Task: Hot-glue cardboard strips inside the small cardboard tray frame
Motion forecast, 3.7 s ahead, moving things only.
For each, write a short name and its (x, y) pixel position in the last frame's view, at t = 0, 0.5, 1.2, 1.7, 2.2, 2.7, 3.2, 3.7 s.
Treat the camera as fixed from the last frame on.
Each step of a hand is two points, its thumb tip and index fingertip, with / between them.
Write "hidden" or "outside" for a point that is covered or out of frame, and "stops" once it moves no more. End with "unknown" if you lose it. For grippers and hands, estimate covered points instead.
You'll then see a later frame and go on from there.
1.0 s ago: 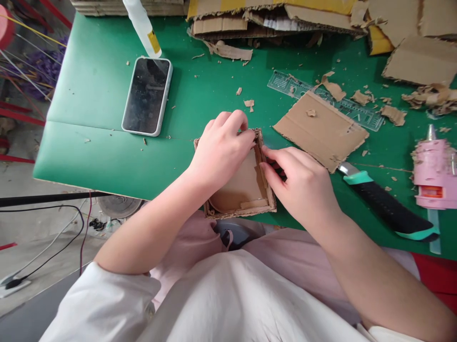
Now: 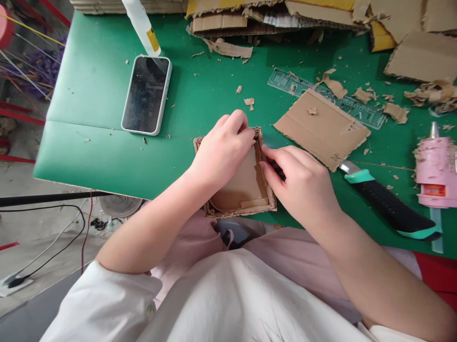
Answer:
left hand: (245, 139)/(248, 147) (248, 138)/(246, 148) (250, 138)/(251, 143) (250, 135)/(238, 141) (242, 135)/(231, 139) (221, 131)/(220, 129) (223, 136)/(234, 138) (222, 139)/(235, 140)
right hand: (267, 162)/(258, 153) (267, 162)/(258, 153) (267, 163)/(258, 151) (267, 164)/(255, 161) (268, 164)/(255, 159) (270, 157)/(253, 149) (258, 142)/(243, 137) (259, 143)/(242, 136)

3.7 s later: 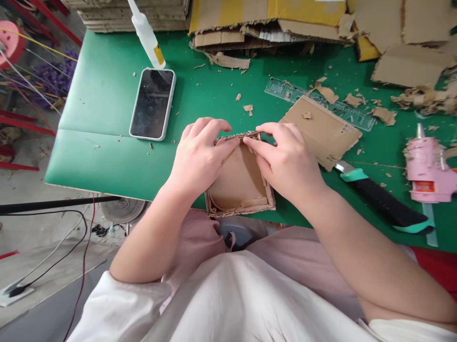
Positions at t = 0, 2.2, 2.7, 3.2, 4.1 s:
small square cardboard tray: (239, 176) (248, 184) (400, 321) hidden hidden
pink hot glue gun: (428, 171) outside hidden hidden hidden
left hand: (225, 143)/(236, 144) (218, 155)/(221, 148) (402, 220)/(386, 202) unknown

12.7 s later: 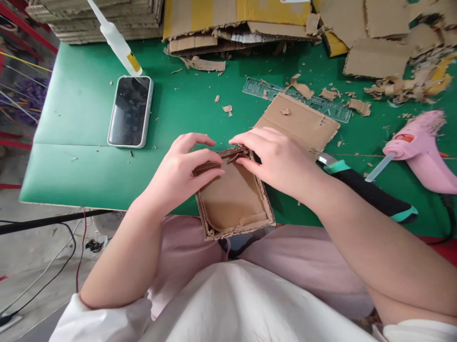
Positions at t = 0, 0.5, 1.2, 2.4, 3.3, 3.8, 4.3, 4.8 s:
left hand: (219, 168)/(220, 163) (216, 170)/(222, 168) (233, 160)/(227, 162) (227, 155)/(227, 146) (222, 155)/(233, 141) (222, 157)/(232, 141) (223, 160)/(230, 152) (224, 156)/(228, 155)
right hand: (242, 156)/(231, 146) (232, 159)/(216, 161) (243, 151)/(240, 157) (241, 149)/(238, 153) (248, 145)/(238, 144) (247, 151)/(235, 152) (251, 157)/(239, 169) (251, 156)/(242, 168)

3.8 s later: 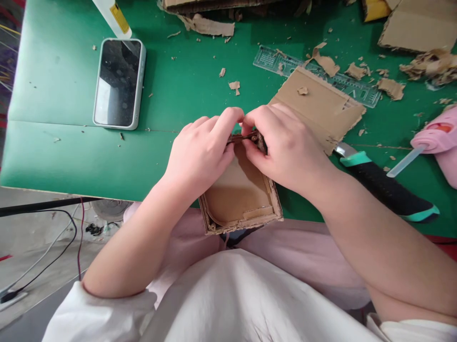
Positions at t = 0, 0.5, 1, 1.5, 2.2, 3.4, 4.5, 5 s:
small square cardboard tray: (237, 184) (237, 184) (237, 185) (237, 195) (237, 200) (235, 200) (237, 195) (234, 194)
left hand: (226, 143)/(237, 124) (226, 146)/(235, 137) (227, 142)/(232, 141) (233, 154)/(237, 141) (237, 155)/(244, 149) (200, 121)/(212, 109) (183, 115)/(200, 105) (188, 120)/(200, 111)
right hand: (255, 136)/(242, 137) (260, 144)/(245, 157) (261, 141)/(248, 156) (274, 153)/(269, 141) (262, 163)/(258, 154) (263, 163)/(257, 157) (243, 155)/(232, 144) (236, 149)/(225, 143)

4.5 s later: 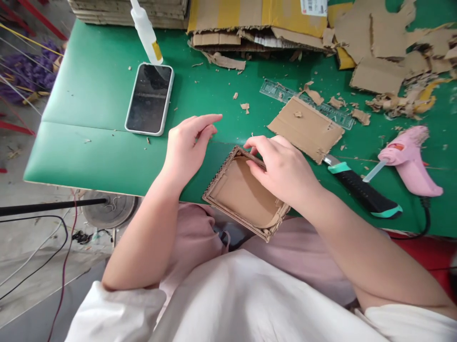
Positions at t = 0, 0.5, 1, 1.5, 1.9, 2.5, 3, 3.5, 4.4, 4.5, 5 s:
left hand: (209, 126)/(221, 119) (212, 130)/(221, 124) (212, 134)/(222, 133) (212, 134)/(223, 131) (209, 134)/(224, 128) (200, 139)/(207, 136) (189, 170)/(198, 179) (237, 236)/(237, 246) (239, 167)/(234, 160) (237, 167)/(234, 159) (234, 168)/(234, 162)
right hand: (253, 160)/(245, 151) (249, 155)/(238, 150) (252, 157)/(241, 153) (247, 158)/(240, 151) (243, 156)/(242, 155) (325, 198)/(319, 194) (322, 247)/(314, 242) (293, 254)/(287, 246) (257, 236)/(264, 224) (257, 238)/(264, 225) (246, 158)/(237, 149)

